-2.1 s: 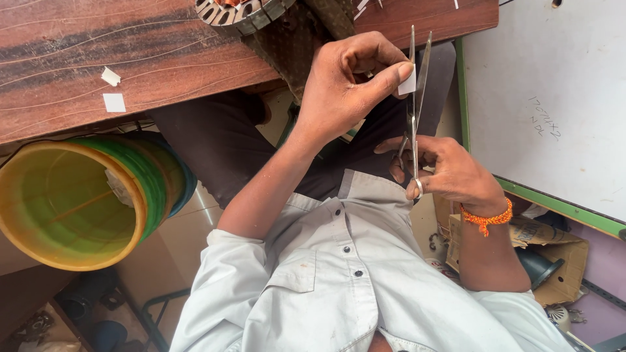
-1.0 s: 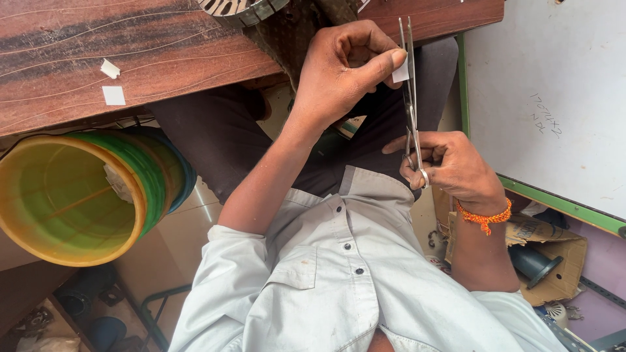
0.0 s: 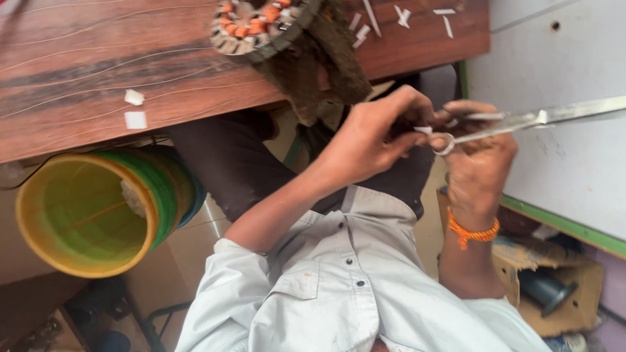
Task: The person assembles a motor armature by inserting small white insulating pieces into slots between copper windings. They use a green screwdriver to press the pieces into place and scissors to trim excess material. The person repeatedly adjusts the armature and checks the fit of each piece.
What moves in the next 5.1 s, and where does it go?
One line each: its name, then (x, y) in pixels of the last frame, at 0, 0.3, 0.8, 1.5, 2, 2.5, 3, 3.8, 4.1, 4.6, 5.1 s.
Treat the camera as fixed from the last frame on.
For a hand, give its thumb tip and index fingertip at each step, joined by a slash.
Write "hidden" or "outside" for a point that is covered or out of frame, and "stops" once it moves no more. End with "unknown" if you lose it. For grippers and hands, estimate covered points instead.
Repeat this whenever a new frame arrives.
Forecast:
metal scissors: (533, 119) (537, 103) (526, 107) (399, 143) (403, 147) (406, 142) (407, 137) (403, 136) (456, 110) (404, 140) (404, 140)
small white insulating paper piece: (424, 130) (436, 126) (419, 117) (392, 101) (392, 106) (398, 106) (398, 103) (388, 97) (396, 69) (401, 83) (392, 91)
left hand: (424, 137)/(426, 113) (435, 134)/(437, 119) (430, 134)/(447, 121) (392, 93)/(392, 89) (390, 93)/(389, 96) (397, 95)/(396, 98) (397, 91)/(397, 94) (387, 85)/(386, 92) (379, 75)/(381, 72) (388, 85)/(396, 74) (387, 86)/(391, 88)
right hand: (424, 132)/(450, 110) (438, 130)/(457, 106) (436, 116)/(458, 98) (390, 217)/(369, 174) (395, 224)/(377, 173) (394, 222)/(382, 173) (394, 215)/(383, 169) (403, 199)/(393, 177) (416, 185)/(408, 147) (385, 213)/(380, 167) (394, 210)/(391, 184)

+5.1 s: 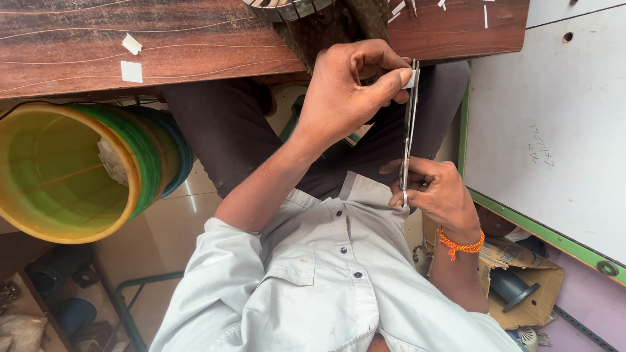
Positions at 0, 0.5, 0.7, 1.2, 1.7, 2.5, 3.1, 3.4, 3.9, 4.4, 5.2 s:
metal scissors: (410, 132) (485, 83) (493, 7) outside stops
small white insulating paper piece: (409, 79) (414, 52) (423, 62) (428, 67) hidden hidden hidden (416, 54) (422, 48) (416, 56) (405, 69)
left hand: (405, 73)/(407, 76) (403, 51)/(410, 47) (416, 62)/(417, 55) (420, 65)/(415, 58) (410, 50)/(411, 44) (402, 57)/(404, 37) (400, 58)/(405, 35) (405, 59)/(409, 41) (409, 61)/(416, 43) (406, 66)/(410, 63) (398, 80)/(396, 68)
right hand: (388, 202)/(388, 175) (443, 150)/(438, 123) (464, 89)/(491, 41) (434, 52)/(441, 25) (422, 52)/(429, 38) (413, 47)/(418, 39) (411, 38)/(409, 39) (422, 59)/(423, 51) (420, 46)/(429, 44) (413, 64)/(422, 63) (405, 69)/(417, 59)

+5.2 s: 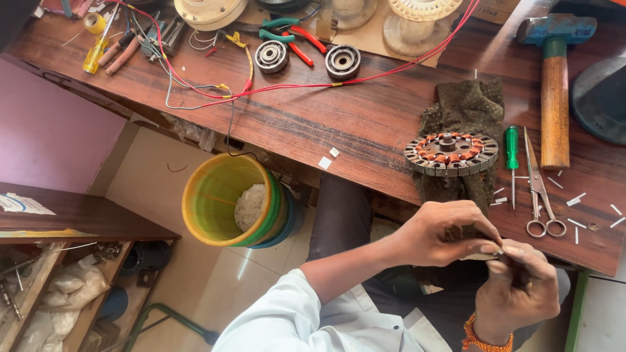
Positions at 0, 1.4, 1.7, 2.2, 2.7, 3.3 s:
small white insulating paper piece: (497, 250) (480, 257) (524, 271) (574, 275) (572, 278) (586, 269)
motor armature with copper windings: (451, 153) (451, 153) (451, 153) (453, 147) (451, 139) (473, 134)
left hand: (488, 254)/(489, 244) (482, 258)/(478, 256) (472, 271)/(483, 238) (440, 184)/(459, 138) (440, 144)/(450, 122) (464, 141)/(464, 116)
right hand: (497, 252)/(512, 250) (493, 260)/(485, 261) (527, 275)/(519, 283) (569, 286)/(563, 289) (573, 284)/(571, 291) (588, 269)/(586, 278)

